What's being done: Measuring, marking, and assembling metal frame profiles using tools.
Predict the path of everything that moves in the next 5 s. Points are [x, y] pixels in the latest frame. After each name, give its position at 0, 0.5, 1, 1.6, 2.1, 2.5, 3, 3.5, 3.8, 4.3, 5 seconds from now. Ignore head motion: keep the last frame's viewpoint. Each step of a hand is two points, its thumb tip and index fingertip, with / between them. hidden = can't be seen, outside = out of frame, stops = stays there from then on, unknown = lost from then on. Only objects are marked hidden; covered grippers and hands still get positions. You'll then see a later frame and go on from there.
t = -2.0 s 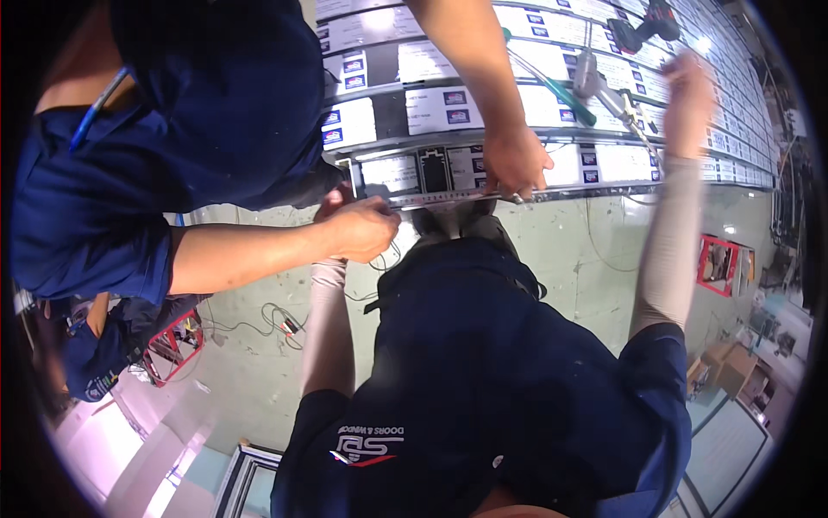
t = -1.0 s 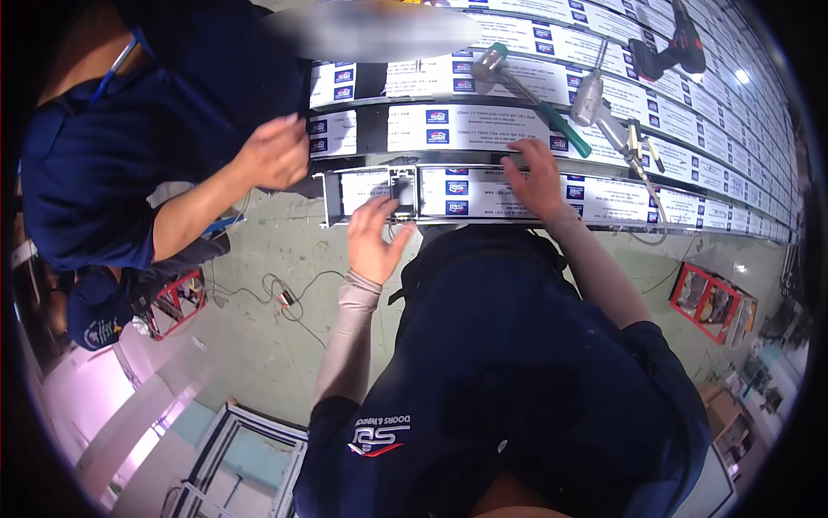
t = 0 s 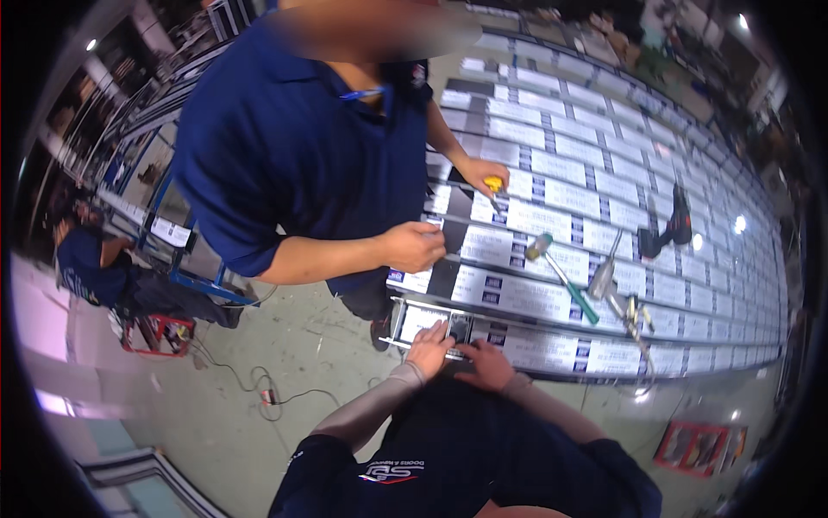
cream and black marking tool: [646, 317] [646, 317] [646, 317] [646, 317] [646, 317] [646, 317] [646, 317] [645, 317] [645, 317] [645, 317] [619, 342]
right hand: [458, 375]/[461, 347] [460, 360]/[463, 349] [449, 355]/[451, 343] [457, 361]/[461, 348] [457, 359]/[462, 348] [456, 358]/[462, 348] [457, 357]/[462, 348] [457, 363]/[457, 349] [541, 333]/[551, 319] [643, 315]/[648, 313] [615, 341]/[617, 342]

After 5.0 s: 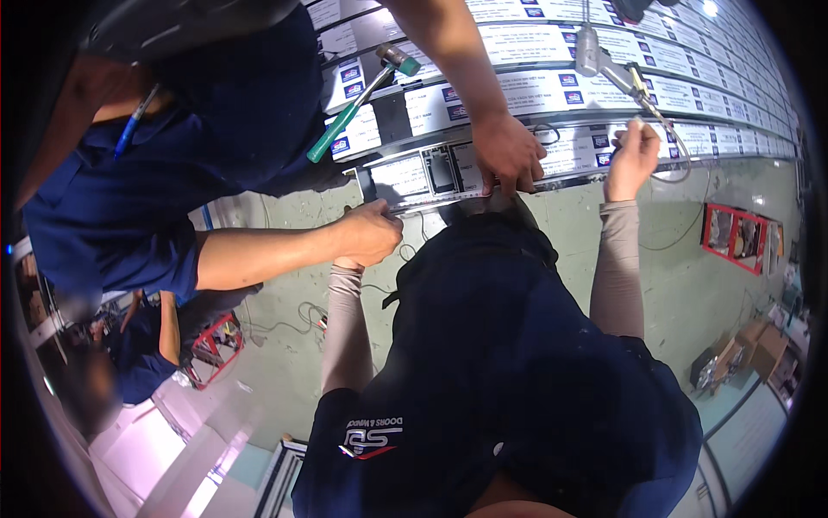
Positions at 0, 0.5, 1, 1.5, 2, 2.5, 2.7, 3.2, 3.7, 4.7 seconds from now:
cream and black marking tool: [637, 123] [616, 145] [603, 146] [595, 144] [555, 153] [552, 145] [552, 143] [553, 139] [551, 136] hidden
left hand: [373, 233]/[367, 227] [379, 237]/[376, 234] [365, 210]/[373, 206] [361, 211]/[369, 208] [324, 324]/[340, 309] [342, 196]/[362, 193] [441, 269]/[432, 260] [515, 235]/[516, 221] [333, 201]/[360, 188] [389, 250]/[382, 243]
right hand: [633, 123]/[635, 123] [616, 143]/[617, 140] [606, 141]/[608, 137] [598, 138]/[602, 134] [553, 150]/[560, 145] [554, 155]/[555, 143] [554, 154]/[556, 145] [563, 141]/[567, 133] [559, 139]/[564, 130] [556, 140]/[565, 133]

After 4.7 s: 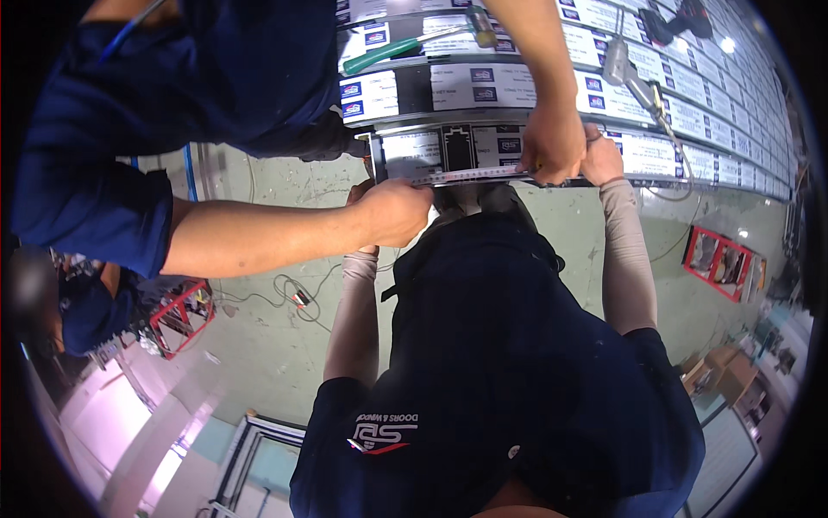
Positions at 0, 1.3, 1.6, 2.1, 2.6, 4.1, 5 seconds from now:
cream and black marking tool: hidden [578, 134] [579, 137] [629, 136] [774, 271] [539, 160] [612, 214]
left hand: [393, 224]/[386, 216] [358, 186]/[363, 177] [359, 186]/[367, 179] [356, 183]/[362, 174] [345, 159]/[362, 157] [384, 160]/[375, 154] [450, 74]/[451, 87]
right hand: [574, 140]/[583, 135] [580, 141]/[585, 134] [579, 142]/[586, 135] [635, 148]/[637, 141] [769, 247]/[762, 242] [552, 140]/[546, 140] [603, 210]/[598, 214]

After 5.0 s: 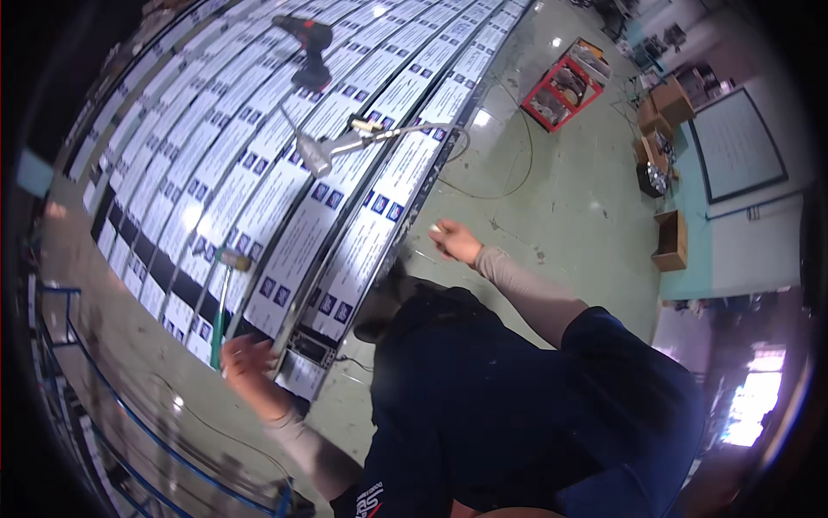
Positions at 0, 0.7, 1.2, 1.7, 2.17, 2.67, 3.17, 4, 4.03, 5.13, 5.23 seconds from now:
cream and black marking tool: [437, 229] [533, 246] [563, 240] [565, 150] [581, 55] [557, 39] [545, 9] outside [533, 0] hidden hidden
left hand: [243, 348]/[253, 346] [548, 174]/[545, 180] [518, 138]/[511, 144] [556, 81]/[552, 84] [543, 41]/[540, 44] outside outside outside stops
right hand: [429, 238]/[432, 242] [533, 244]/[531, 249] [557, 239]/[556, 248] [563, 145]/[563, 154] [579, 54]/[578, 57] [554, 35]/[554, 39] [543, 8]/[544, 11] outside/[531, 1] stops

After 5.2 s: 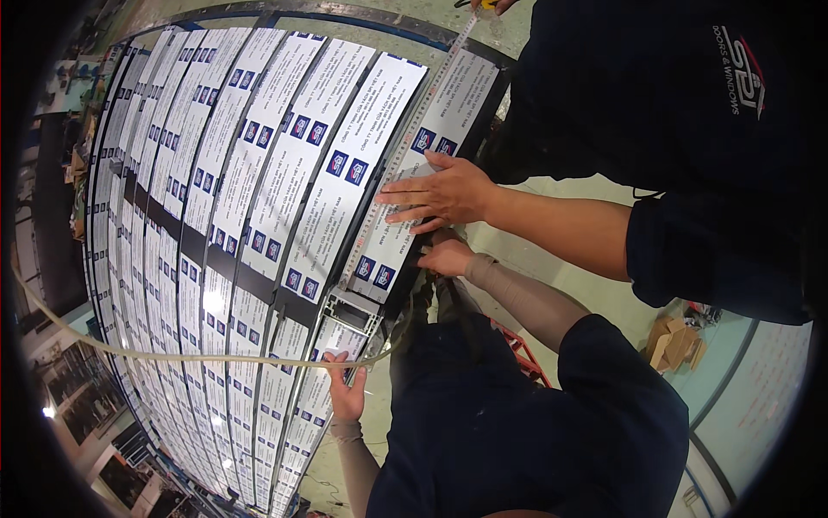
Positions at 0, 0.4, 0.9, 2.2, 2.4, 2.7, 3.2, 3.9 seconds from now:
cream and black marking tool: hidden hidden hidden [427, 271] [418, 279] [393, 299] [298, 511] outside
left hand: [362, 372]/[344, 354] [360, 375]/[343, 358] [362, 368]/[346, 350] [363, 371]/[344, 352] [369, 358]/[351, 350] [336, 398]/[325, 395] [314, 512]/[305, 503] outside
right hand: [415, 263]/[428, 254] [421, 268]/[416, 265] [427, 258]/[413, 255] [418, 278]/[428, 274] [502, 218]/[489, 210] [388, 293]/[374, 290] outside/[292, 515] outside

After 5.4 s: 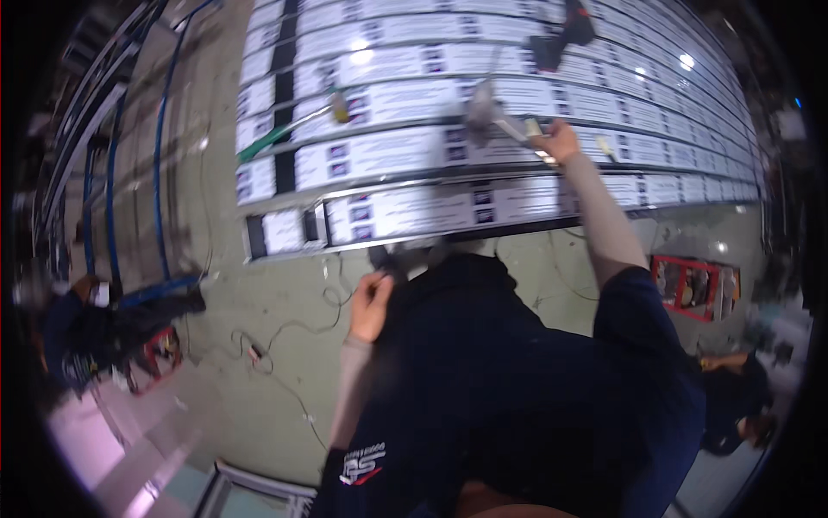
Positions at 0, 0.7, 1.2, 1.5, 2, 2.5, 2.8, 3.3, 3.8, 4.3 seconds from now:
cream and black marking tool: [534, 132] [422, 227] [425, 244] [382, 264] [301, 240] [346, 216] [343, 203] [433, 159] [462, 157] [420, 123]
left hand: [386, 281]/[386, 278] [395, 246]/[396, 247] [401, 249]/[406, 250] [375, 274]/[378, 269] [305, 251]/[319, 260] [337, 217]/[340, 225] [338, 211]/[345, 213] [367, 334]/[359, 331] [307, 190]/[297, 186] [246, 236]/[248, 233]
right hand: [532, 143]/[548, 133] [402, 244]/[413, 233] [408, 242]/[424, 236] [391, 247]/[393, 242] [287, 221]/[293, 217] [358, 220]/[356, 224] [359, 213]/[370, 226] [446, 175]/[448, 188] [474, 172]/[480, 180] [420, 130]/[435, 123]

